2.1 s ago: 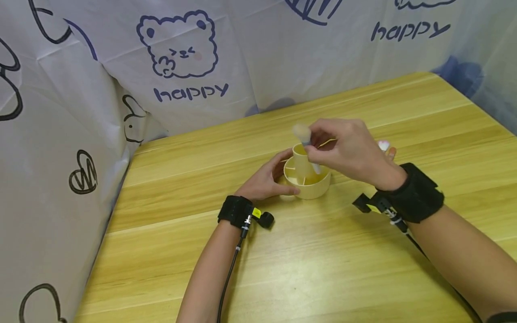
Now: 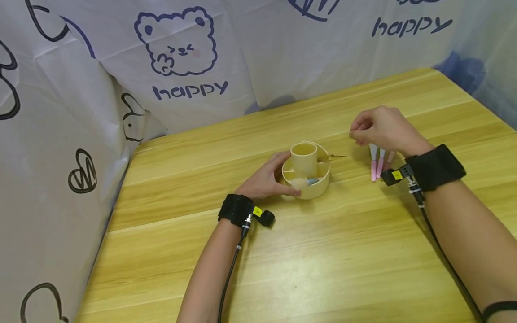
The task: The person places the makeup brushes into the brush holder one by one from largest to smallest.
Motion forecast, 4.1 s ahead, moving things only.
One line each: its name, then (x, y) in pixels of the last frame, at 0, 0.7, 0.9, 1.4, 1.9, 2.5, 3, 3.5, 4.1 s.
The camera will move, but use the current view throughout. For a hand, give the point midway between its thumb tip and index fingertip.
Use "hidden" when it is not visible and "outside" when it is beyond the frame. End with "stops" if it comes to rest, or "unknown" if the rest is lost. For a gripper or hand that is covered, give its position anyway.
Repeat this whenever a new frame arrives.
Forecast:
pink brush with pink-white bristles: (374, 163) (374, 163) (374, 163) (374, 163) (374, 163) (371, 163) (366, 163) (366, 161) (362, 153)
right hand: (344, 136) (351, 145) (352, 148) (355, 150) (358, 152) (361, 162) (356, 162) (355, 160) (350, 151)

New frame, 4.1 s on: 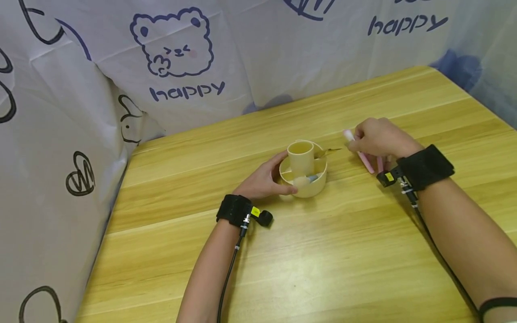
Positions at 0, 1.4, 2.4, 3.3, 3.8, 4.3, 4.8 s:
pink brush with pink-white bristles: (359, 152) (356, 135) (340, 128) (327, 133) (323, 135) (320, 138) (316, 142)
right hand: (347, 150) (341, 131) (329, 125) (318, 133) (315, 135) (312, 136) (309, 140)

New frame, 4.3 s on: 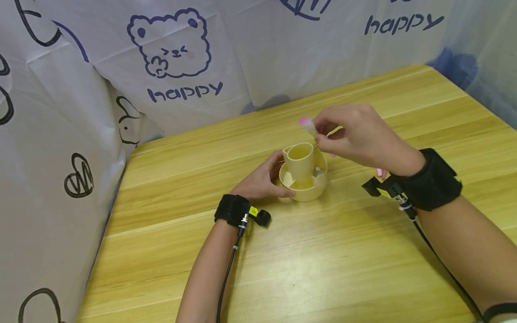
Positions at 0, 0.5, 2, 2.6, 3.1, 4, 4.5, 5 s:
pink brush with pink-white bristles: (317, 137) (314, 141) (305, 159) (305, 163) (305, 167) (300, 187) stops
right hand: (310, 136) (306, 139) (298, 157) (296, 161) (295, 165) (306, 157) (331, 132) (341, 131)

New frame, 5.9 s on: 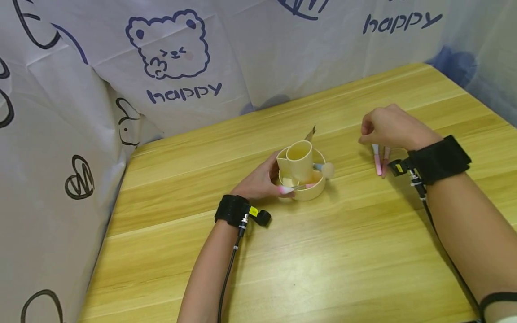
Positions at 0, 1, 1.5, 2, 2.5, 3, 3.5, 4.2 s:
pink brush with pink-white bristles: (377, 157) (378, 156) (377, 151) (355, 141) (345, 130) (326, 136) (310, 164) (310, 166)
right hand: (354, 141) (366, 151) (365, 148) (342, 135) (335, 125) (318, 134) (304, 160) (303, 164)

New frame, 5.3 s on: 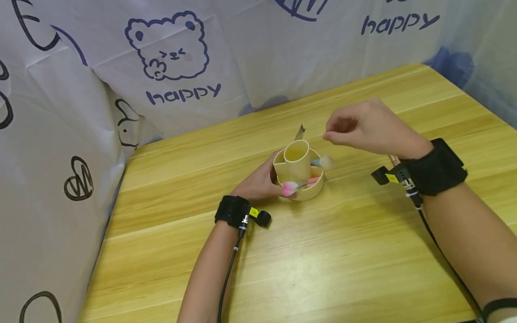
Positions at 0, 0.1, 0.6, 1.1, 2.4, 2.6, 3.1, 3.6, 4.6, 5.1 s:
slim rose-gold brush with orange bristles: (394, 160) (394, 160) (394, 160) (394, 160) (394, 160) (397, 160) (396, 156) (387, 154) (362, 151) (356, 148)
right hand: (321, 141) (325, 137) (341, 134) (361, 141) (380, 154) (380, 154) (380, 152) (362, 147) (335, 144) (328, 145)

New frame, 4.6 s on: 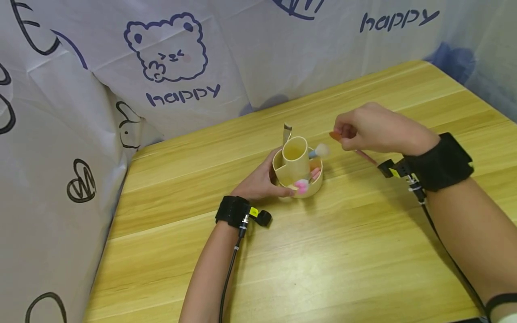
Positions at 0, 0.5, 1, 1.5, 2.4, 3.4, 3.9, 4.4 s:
slim rose-gold brush with orange bristles: (355, 150) (346, 148) (338, 146) (335, 146) (320, 157) (302, 170) (298, 173) (297, 175)
right hand: (334, 143) (327, 144) (323, 144) (319, 143) (307, 151) (291, 163) (288, 167) (289, 171)

